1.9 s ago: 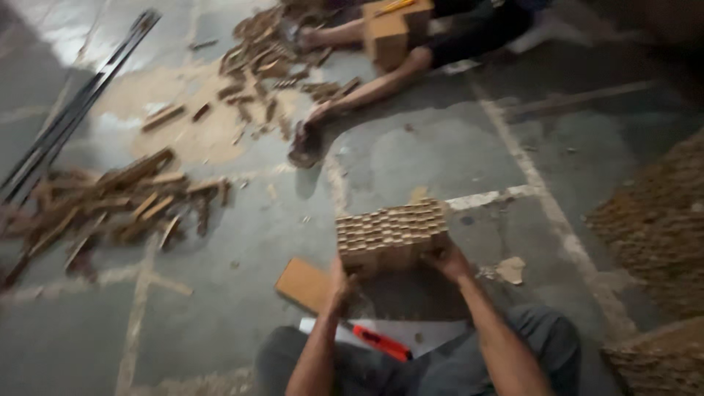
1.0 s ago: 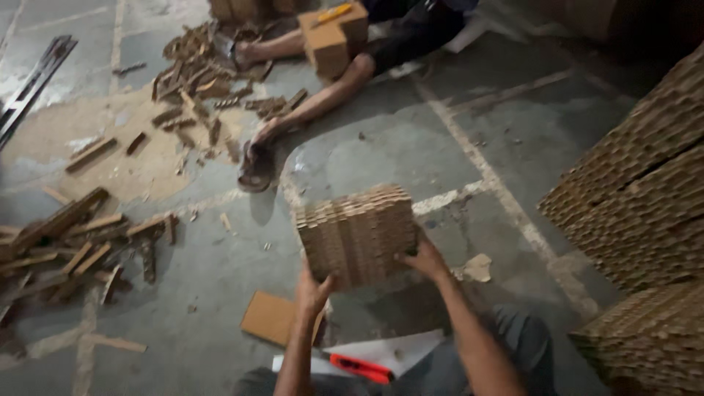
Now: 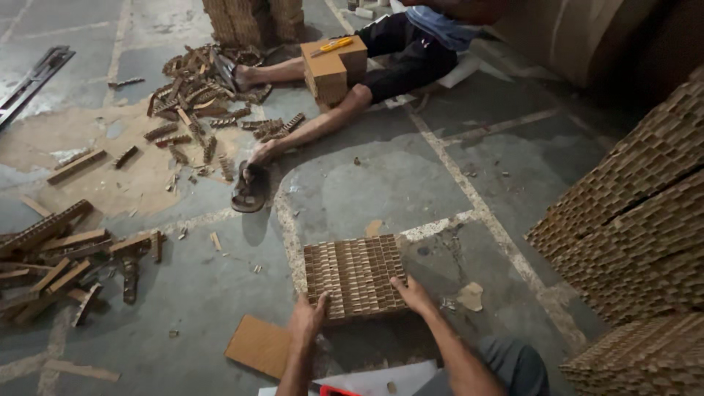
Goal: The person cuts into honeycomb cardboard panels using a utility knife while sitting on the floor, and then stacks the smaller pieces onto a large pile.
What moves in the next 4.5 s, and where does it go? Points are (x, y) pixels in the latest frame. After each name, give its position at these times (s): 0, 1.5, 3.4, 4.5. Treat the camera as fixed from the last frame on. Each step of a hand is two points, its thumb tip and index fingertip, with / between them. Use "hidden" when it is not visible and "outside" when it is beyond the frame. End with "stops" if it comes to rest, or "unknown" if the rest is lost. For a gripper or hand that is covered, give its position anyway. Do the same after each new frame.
stack of honeycomb cardboard pieces: (355, 277) (353, 276) outside outside
left hand: (325, 293)/(310, 292) (326, 292)/(311, 287) outside outside
right hand: (390, 275)/(396, 267) (390, 272)/(405, 263) outside outside

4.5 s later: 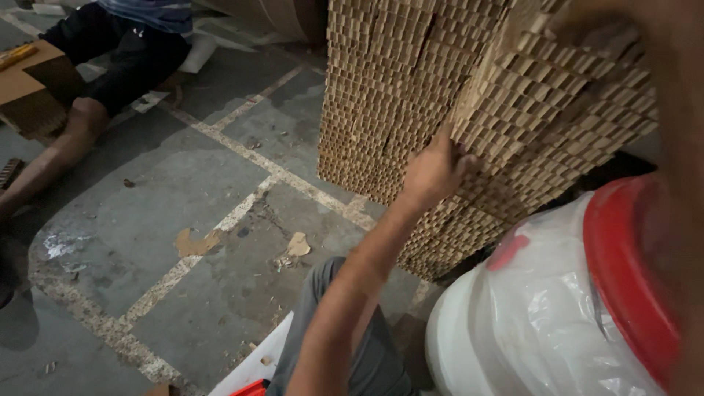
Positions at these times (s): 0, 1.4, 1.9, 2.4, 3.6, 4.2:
stack of honeycomb cardboard pieces: (556, 93) (582, 83) (517, 75) hidden hidden hidden
orange-red utility knife: (251, 389) (251, 389) (251, 389) (251, 389) outside (219, 321)
small flat cardboard block: (161, 392) (161, 392) (161, 392) outside outside outside
left hand: (474, 157)/(447, 116) (532, 90)/(485, 45) (351, 208)/(316, 172) outside outside outside
right hand: (561, 38)/(586, 23) (634, 94)/(657, 79) unknown

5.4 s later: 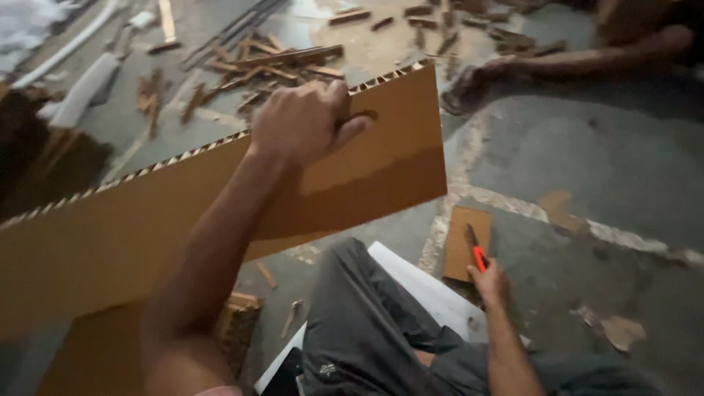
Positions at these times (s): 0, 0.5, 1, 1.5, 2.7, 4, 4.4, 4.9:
orange-red utility knife: (479, 257) (474, 260) (498, 263) (508, 270) (476, 225) (519, 254) (524, 241) (527, 233)
long honeycomb cardboard panel: (215, 209) (251, 180) (268, 193) (275, 194) (290, 187) (278, 189) (244, 190) (241, 190)
left hand: (370, 122)/(335, 104) (448, 170)/(423, 146) (417, 208)/(428, 192) (431, 203)/(430, 192) (434, 201)/(432, 185) (432, 194)/(432, 186) (438, 191)/(440, 188) (439, 193)/(442, 189)
right hand: (467, 263)/(485, 257) (458, 264)/(479, 256) (482, 264)/(491, 262) (489, 279)/(511, 264) (469, 252)/(480, 222) (505, 259)/(517, 260) (507, 239)/(520, 247) (511, 239)/(531, 245)

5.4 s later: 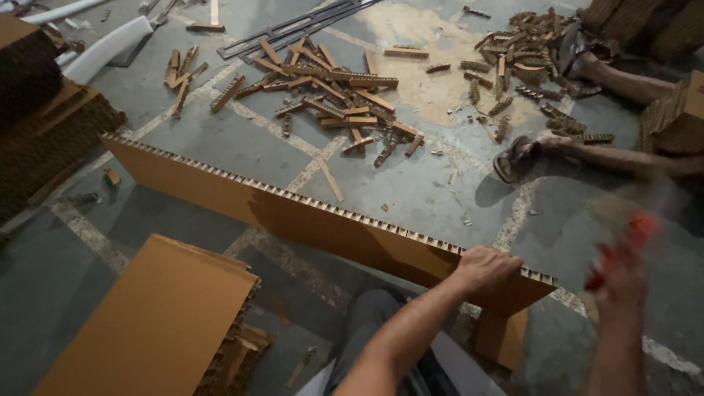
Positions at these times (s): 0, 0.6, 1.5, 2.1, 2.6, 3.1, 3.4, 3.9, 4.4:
orange-red utility knife: (621, 251) (621, 377) (536, 318) (510, 341) (546, 374) (545, 341) (535, 319) (534, 308) (494, 348)
long honeycomb cardboard panel: (308, 225) (308, 227) (348, 240) (354, 240) (326, 239) (346, 239) (351, 242) (358, 241) (338, 238)
rectangular honeycomb cardboard piece: hidden hidden hidden hidden (602, 320) (635, 297) stops
left hand: (510, 271)/(510, 267) (456, 274)/(464, 264) (488, 280)/(491, 265) (492, 273)/(491, 266) (471, 271)/(473, 264) (504, 282)/(503, 269) (505, 281)/(505, 266) (508, 273)/(505, 264) (500, 275)/(500, 266)
right hand: (602, 223)/(605, 223) (588, 367)/(598, 374) (523, 341)/(544, 315) (499, 361)/(516, 334) (531, 376)/(556, 358) (531, 356)/(560, 335) (520, 340)/(544, 316) (519, 328)/(543, 303) (494, 374)/(506, 348)

